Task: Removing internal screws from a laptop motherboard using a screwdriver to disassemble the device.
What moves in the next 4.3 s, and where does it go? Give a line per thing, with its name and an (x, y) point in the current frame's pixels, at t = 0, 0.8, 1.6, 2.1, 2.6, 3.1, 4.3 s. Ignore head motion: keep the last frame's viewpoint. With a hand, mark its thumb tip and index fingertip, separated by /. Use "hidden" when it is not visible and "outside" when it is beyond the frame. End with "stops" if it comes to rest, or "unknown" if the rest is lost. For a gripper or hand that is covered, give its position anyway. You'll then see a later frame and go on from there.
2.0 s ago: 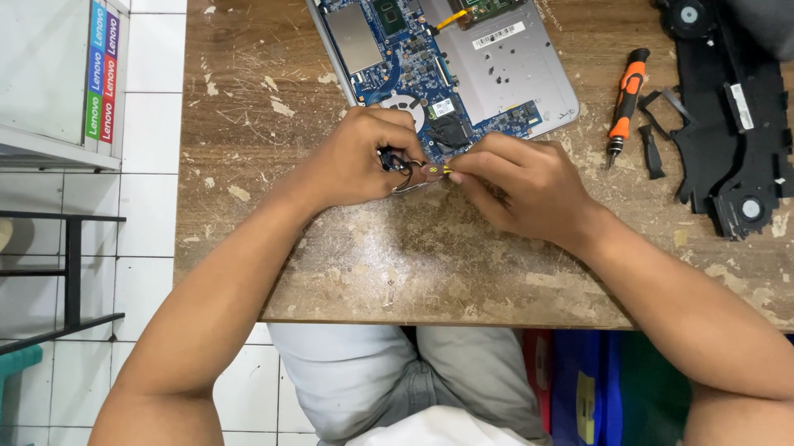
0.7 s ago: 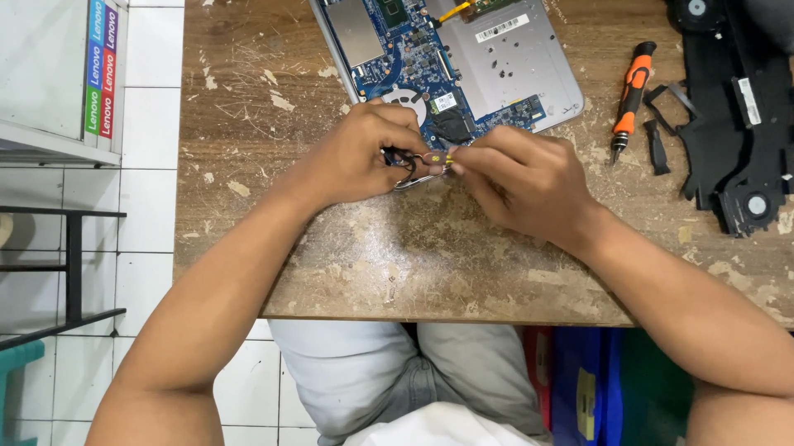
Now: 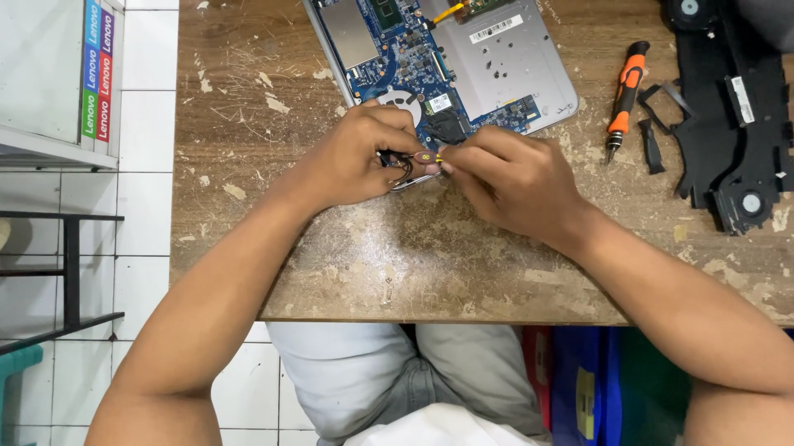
small yellow brush: (442, 159) (435, 182) (443, 163) (439, 171) (446, 158) (450, 200) (468, 193)
left hand: (428, 173)/(429, 167) (428, 173)/(430, 166) (428, 171)/(428, 167) (422, 173)/(429, 163) (427, 173)/(428, 164) (427, 185)/(433, 160) (382, 68)/outside
right hand: (454, 161)/(449, 170) (449, 179)/(443, 190) (457, 165)/(454, 177) (453, 168)/(451, 179) (458, 161)/(451, 166) (444, 211)/(443, 208) (447, 200)/(435, 190)

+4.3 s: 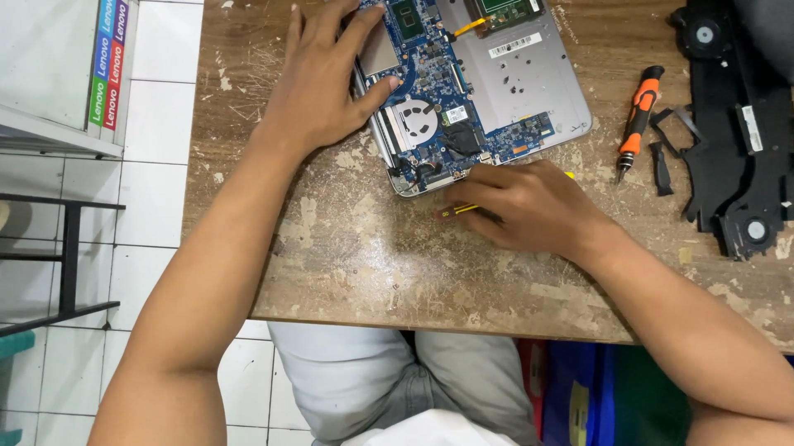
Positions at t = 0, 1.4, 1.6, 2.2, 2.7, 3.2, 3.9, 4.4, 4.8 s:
open laptop with blue motherboard: (444, 64) (402, 103) (405, 107) (409, 104) (403, 109) stops
small yellow brush: (478, 204) (598, 136) (594, 132) (609, 135) (584, 194) stops
orange and black screwdriver: (639, 120) (639, 120) (639, 120) (639, 120) (623, 108) (632, 70) (533, 94) (516, 105) (500, 115)
left hand: (400, 77)/(383, 8) (402, 130)/(352, 150) (404, 138)/(351, 163) (461, 204)/(468, 155) (457, 199)/(464, 157) (460, 194)/(467, 152) (460, 175)/(471, 138) (460, 176)/(474, 134) (460, 179)/(469, 141)
right hand: (456, 210)/(445, 199) (584, 148)/(563, 134) (583, 141)/(569, 136) (564, 125)/(577, 81) (612, 127)/(645, 109) (614, 82)/outside (518, 115)/(585, 34) (505, 125)/(556, 58) (485, 136)/(520, 78)

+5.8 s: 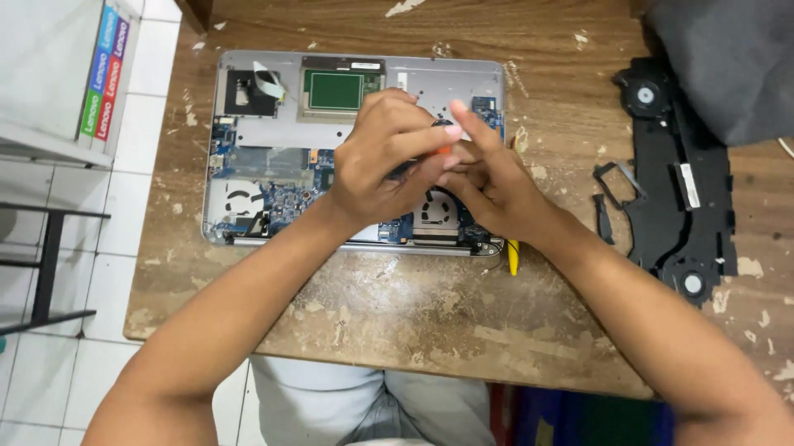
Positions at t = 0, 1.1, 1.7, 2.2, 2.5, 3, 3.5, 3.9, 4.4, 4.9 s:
orange and black screwdriver: (444, 149) (446, 151) (441, 162) (438, 158) (442, 167) (441, 160) (442, 157) (441, 160) (448, 158) (449, 163)
left hand: (450, 153)/(452, 137) (454, 162)/(465, 132) (469, 183)/(448, 143) (449, 173)/(443, 135) (468, 173)/(447, 147) (458, 178)/(447, 137) (439, 159)/(450, 135) (440, 162)/(450, 137) (448, 160)/(461, 135) (446, 181)/(465, 136)
right hand: (444, 179)/(457, 109) (442, 184)/(424, 162) (437, 177)/(441, 169) (440, 176)/(432, 172) (430, 184)/(441, 169) (447, 180)/(431, 167) (444, 179)/(428, 170) (443, 179)/(420, 171) (432, 198)/(428, 147) (434, 183)/(435, 148)

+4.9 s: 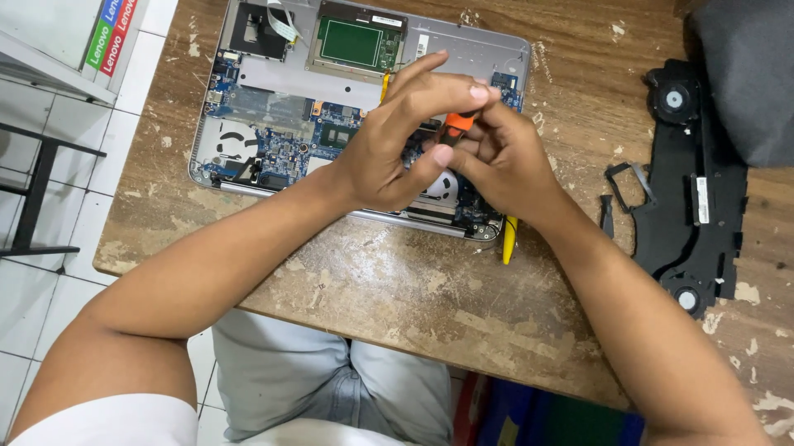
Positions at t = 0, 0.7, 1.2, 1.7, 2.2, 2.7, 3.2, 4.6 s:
orange and black screwdriver: (455, 126) (460, 125) (455, 110) (450, 112) (454, 114) (452, 121) (453, 118) (439, 122)
left hand: (449, 145)/(477, 98) (453, 146)/(483, 100) (455, 133)/(475, 73) (454, 135)/(465, 80) (442, 121)/(471, 93) (447, 122)/(469, 88) (454, 129)/(468, 92) (469, 130)/(446, 102)
right hand: (437, 153)/(443, 116) (441, 151)/(449, 106) (445, 140)/(436, 124) (444, 142)/(420, 131) (443, 150)/(436, 126) (450, 147)/(435, 139) (440, 159)/(431, 134) (432, 162)/(444, 135)

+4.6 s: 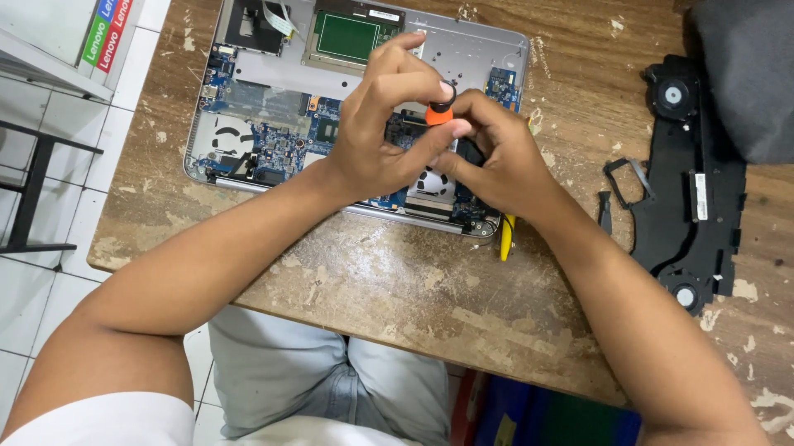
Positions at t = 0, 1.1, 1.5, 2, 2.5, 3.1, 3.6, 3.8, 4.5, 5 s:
orange and black screwdriver: (437, 116) (453, 113) (456, 111) (461, 122) (463, 115) (449, 116) (450, 101) (449, 102) (456, 115) (453, 111)
left hand: (467, 123)/(443, 95) (452, 141)/(466, 81) (460, 139)/(472, 79) (467, 148)/(481, 99) (469, 142)/(481, 89) (460, 134)/(474, 86) (442, 110)/(469, 77) (440, 109)/(465, 77) (446, 123)/(467, 93) (429, 117)/(463, 81)
right hand: (429, 157)/(442, 130) (441, 144)/(432, 128) (441, 138)/(436, 122) (428, 141)/(438, 84) (435, 134)/(445, 99) (444, 130)/(436, 129) (519, 102)/(499, 103) (513, 167)/(507, 174) (468, 195)/(492, 144) (426, 149)/(463, 75)

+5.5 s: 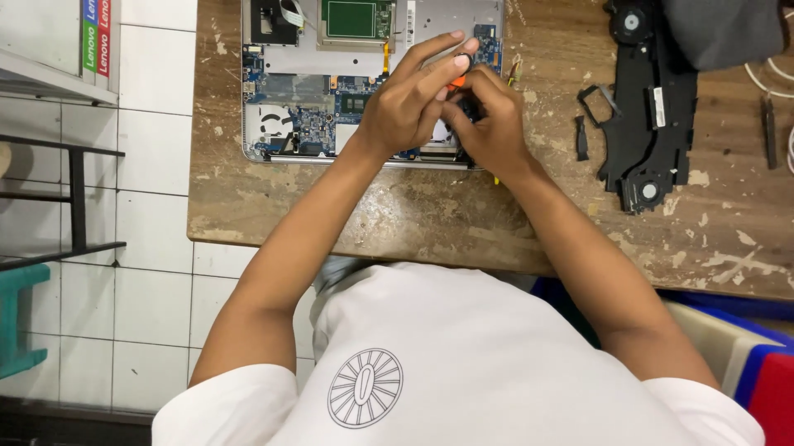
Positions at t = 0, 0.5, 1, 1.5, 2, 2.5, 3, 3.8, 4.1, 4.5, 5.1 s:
orange and black screwdriver: (458, 82) (454, 78) (448, 69) (457, 69) (461, 64) (463, 69) stops
left hand: (446, 89)/(461, 62) (450, 83)/(463, 55) (447, 77)/(463, 39) (471, 64)/(479, 39) (463, 67)/(476, 43) (461, 80)/(479, 46) (456, 74)/(481, 49) (454, 76)/(479, 51) (471, 83)/(471, 54) (459, 78)/(476, 47) (331, 290)/(337, 284)
right hand: (437, 97)/(450, 98) (442, 101)/(438, 85) (438, 96)/(448, 78) (438, 96)/(451, 83) (448, 95)/(442, 90) (445, 99)/(453, 89) (452, 103)/(450, 95) (453, 102)/(448, 97) (442, 103)/(436, 86) (446, 100)/(440, 90) (446, 98)/(438, 62)

